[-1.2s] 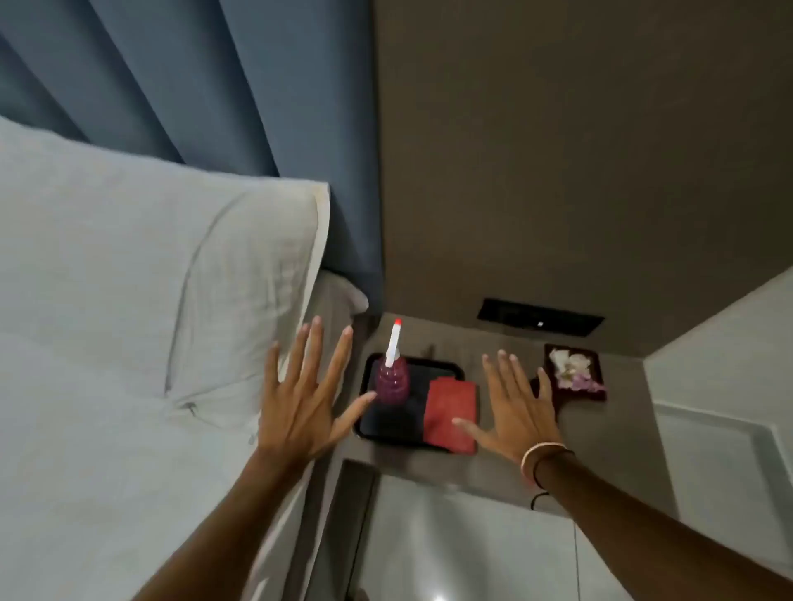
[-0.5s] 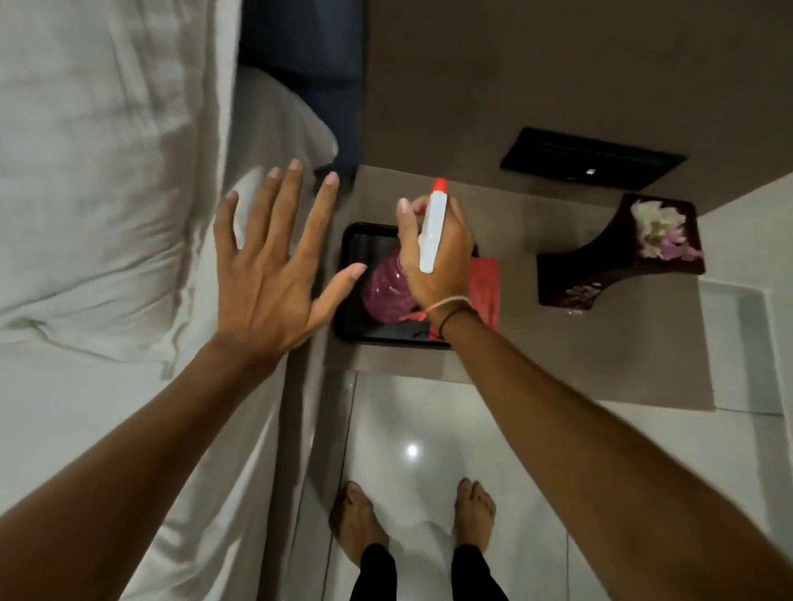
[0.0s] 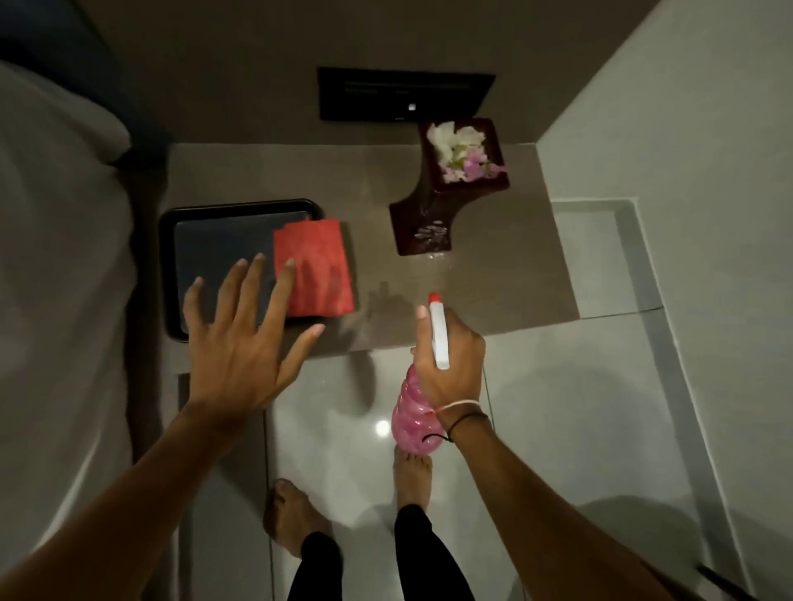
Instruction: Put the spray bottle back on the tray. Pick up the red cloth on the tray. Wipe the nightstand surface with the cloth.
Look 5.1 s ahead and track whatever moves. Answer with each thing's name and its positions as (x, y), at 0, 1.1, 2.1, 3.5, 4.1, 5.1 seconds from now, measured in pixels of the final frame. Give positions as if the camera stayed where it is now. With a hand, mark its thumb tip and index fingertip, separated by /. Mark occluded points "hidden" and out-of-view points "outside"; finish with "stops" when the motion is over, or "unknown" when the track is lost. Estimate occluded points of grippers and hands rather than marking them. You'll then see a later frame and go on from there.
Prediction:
pink spray bottle with white trigger head: (418, 399) (115, 254) (151, 140) stops
red cloth: (315, 268) (315, 268) (319, 265) (494, 313) (476, 194) (431, 204)
left hand: (311, 320)/(273, 265) (70, 303)/outside (300, 255)/(282, 252) (507, 194)/(507, 131) (501, 133)/(497, 105) (498, 138)/(500, 107)
right hand: (427, 306)/(422, 326) (96, 182)/(152, 168) (325, 271)/(336, 262) (492, 322)/(486, 306) (456, 212)/(496, 182) (395, 234)/(418, 189)

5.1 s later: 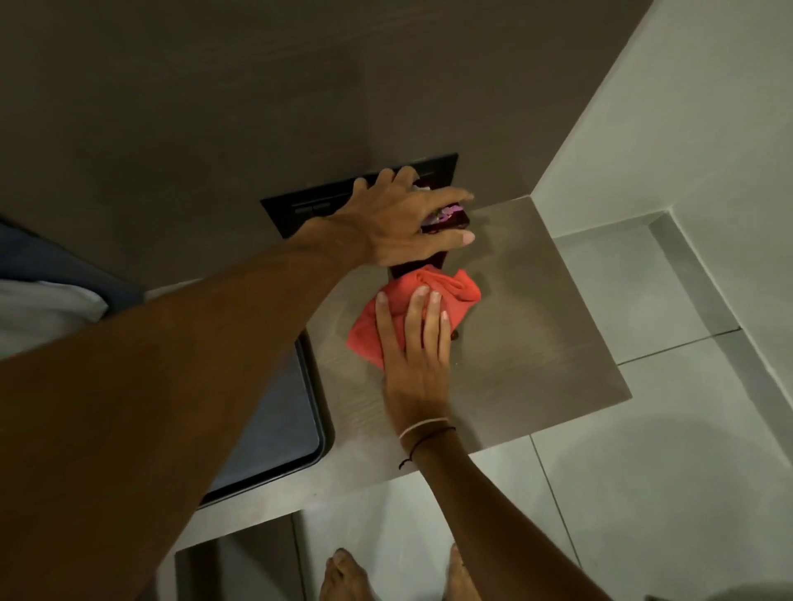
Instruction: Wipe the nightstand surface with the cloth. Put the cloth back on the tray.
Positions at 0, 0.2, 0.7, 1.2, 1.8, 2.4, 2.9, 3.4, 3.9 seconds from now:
red cloth: (411, 310) (415, 352) (474, 361) (384, 417) (453, 311) (472, 362) (423, 379) (428, 463) (273, 406)
left hand: (465, 239)/(464, 195) (465, 241)/(467, 192) (468, 244)/(466, 192) (470, 246)/(468, 192) (470, 252)/(468, 191) (470, 254)/(470, 191) (473, 264)/(472, 195) (467, 340)/(449, 244) (275, 402)/(255, 384)
right hand: (378, 350)/(392, 298) (390, 397)/(393, 347) (439, 402)/(466, 340) (381, 455)/(364, 437) (431, 333)/(455, 297) (482, 367)/(505, 342) (411, 414)/(396, 381) (457, 490)/(441, 423) (297, 378)/(303, 348)

